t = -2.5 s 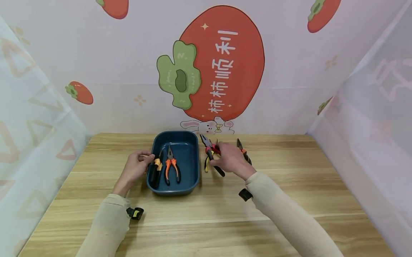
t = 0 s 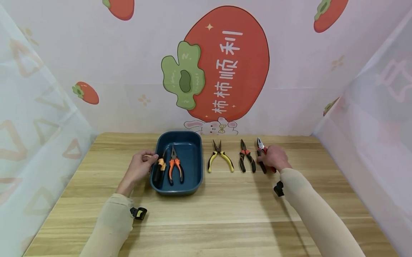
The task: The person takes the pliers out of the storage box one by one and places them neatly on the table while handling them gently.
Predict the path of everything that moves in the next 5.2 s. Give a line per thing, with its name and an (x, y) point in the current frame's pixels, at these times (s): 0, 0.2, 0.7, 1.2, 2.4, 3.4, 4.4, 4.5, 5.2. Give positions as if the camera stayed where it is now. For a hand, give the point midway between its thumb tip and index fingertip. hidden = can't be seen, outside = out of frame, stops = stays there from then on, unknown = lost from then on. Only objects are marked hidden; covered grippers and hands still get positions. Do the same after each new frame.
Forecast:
right hand: (260, 161) (260, 161) (259, 160) (259, 160) (260, 160) (221, 154) (184, 154) (182, 154) (173, 157)

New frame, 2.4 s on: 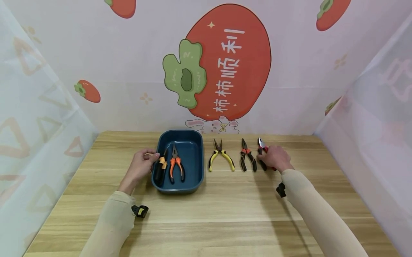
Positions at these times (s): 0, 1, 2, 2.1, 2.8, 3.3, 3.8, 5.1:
right hand: (261, 159) (222, 153) (185, 153) (183, 153) (174, 156) (170, 157) (170, 165) (175, 166)

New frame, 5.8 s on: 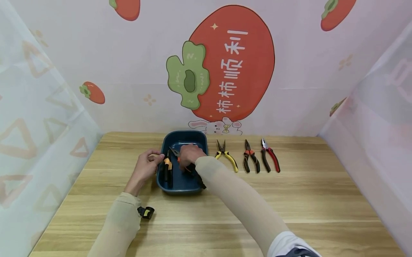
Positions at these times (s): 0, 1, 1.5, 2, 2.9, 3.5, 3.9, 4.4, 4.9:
orange and black needle-nose pliers: (181, 159) (182, 154) (188, 151) (201, 151) (229, 151) (244, 153) (254, 155) (265, 155) (276, 155)
right hand: (179, 167) (180, 163) (187, 160) (199, 159) (228, 160) (243, 163) (253, 164) (264, 165) (275, 160)

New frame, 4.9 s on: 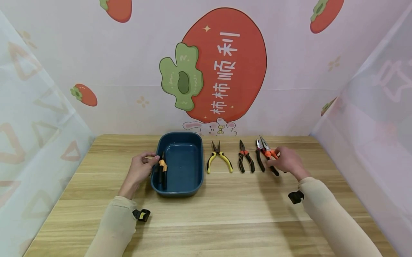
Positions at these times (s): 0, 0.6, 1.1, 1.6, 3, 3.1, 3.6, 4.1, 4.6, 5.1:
orange and black needle-nose pliers: (270, 154) (280, 154) stops
right hand: (269, 160) (279, 163) (279, 164) (279, 163) (279, 163) (279, 163) (276, 158) (263, 153) (248, 152) (238, 154)

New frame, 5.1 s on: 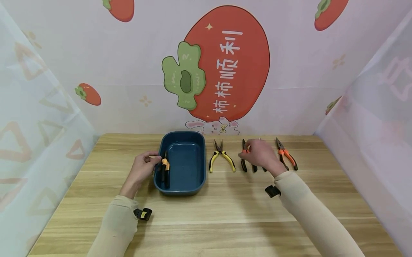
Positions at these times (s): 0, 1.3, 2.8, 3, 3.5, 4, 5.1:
black pliers with pale orange collars: (165, 163) (165, 163) (165, 163) (165, 163) (166, 166) (169, 170) (175, 166)
right hand: (240, 153) (196, 152) (168, 157) (166, 160) (163, 166) (165, 169) (176, 163)

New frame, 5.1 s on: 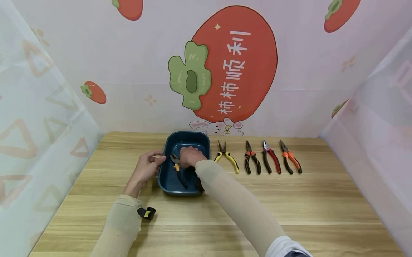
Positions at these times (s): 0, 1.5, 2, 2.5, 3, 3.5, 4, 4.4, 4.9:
black pliers with pale orange collars: (178, 166) (179, 165) (181, 164) (181, 163) (182, 161) (183, 161) (186, 161) (187, 161) (185, 154)
right hand: (179, 163) (178, 171) (181, 172) (181, 167) (179, 166) (181, 163) (186, 162) (186, 165) (185, 161)

